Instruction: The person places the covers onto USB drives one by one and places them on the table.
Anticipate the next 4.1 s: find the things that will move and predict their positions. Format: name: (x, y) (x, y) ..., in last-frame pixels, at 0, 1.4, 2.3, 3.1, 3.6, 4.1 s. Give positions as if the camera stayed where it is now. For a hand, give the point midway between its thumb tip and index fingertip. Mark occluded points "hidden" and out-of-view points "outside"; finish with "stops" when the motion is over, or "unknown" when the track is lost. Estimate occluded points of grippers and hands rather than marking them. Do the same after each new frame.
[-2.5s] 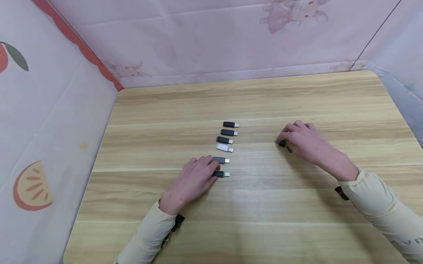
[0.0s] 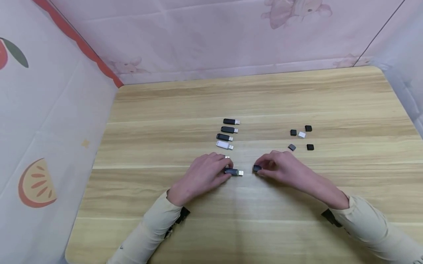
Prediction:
dark rounded USB drive: (233, 172) (240, 174) (245, 178) (249, 176) stops
dark rounded USB cap: (257, 169) (253, 175) (254, 178) (257, 176) stops
left hand: (229, 172) (236, 175) (240, 178) (239, 176) (231, 168) (221, 160)
right hand: (254, 170) (248, 176) (249, 179) (254, 177) stops

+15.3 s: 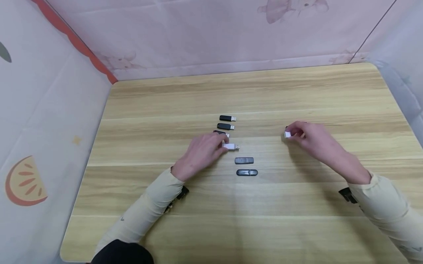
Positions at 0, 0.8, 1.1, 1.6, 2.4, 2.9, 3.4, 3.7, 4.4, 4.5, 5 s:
white USB drive: (230, 147) (234, 147) (236, 147) (239, 147) (242, 150) (243, 150) (244, 148) (245, 147) (243, 147) stops
white USB cap: (288, 134) (270, 144) (264, 146) (257, 148) (252, 150) (251, 150) (252, 148) (252, 147) (250, 147) stops
left hand: (225, 147) (228, 149) (230, 149) (232, 149) stops
right hand: (284, 136) (267, 147) (261, 148) (255, 150) (250, 152) (248, 152) (249, 150) (250, 150) (248, 149) stops

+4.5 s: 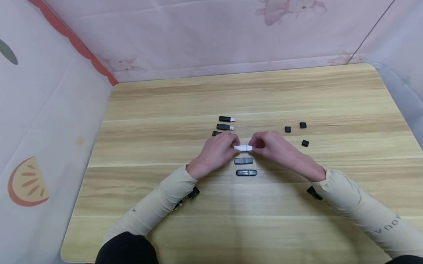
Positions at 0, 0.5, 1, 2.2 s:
left hand: (236, 149) (235, 151) (232, 148) (217, 135)
right hand: (248, 150) (247, 152) (247, 151) (277, 142)

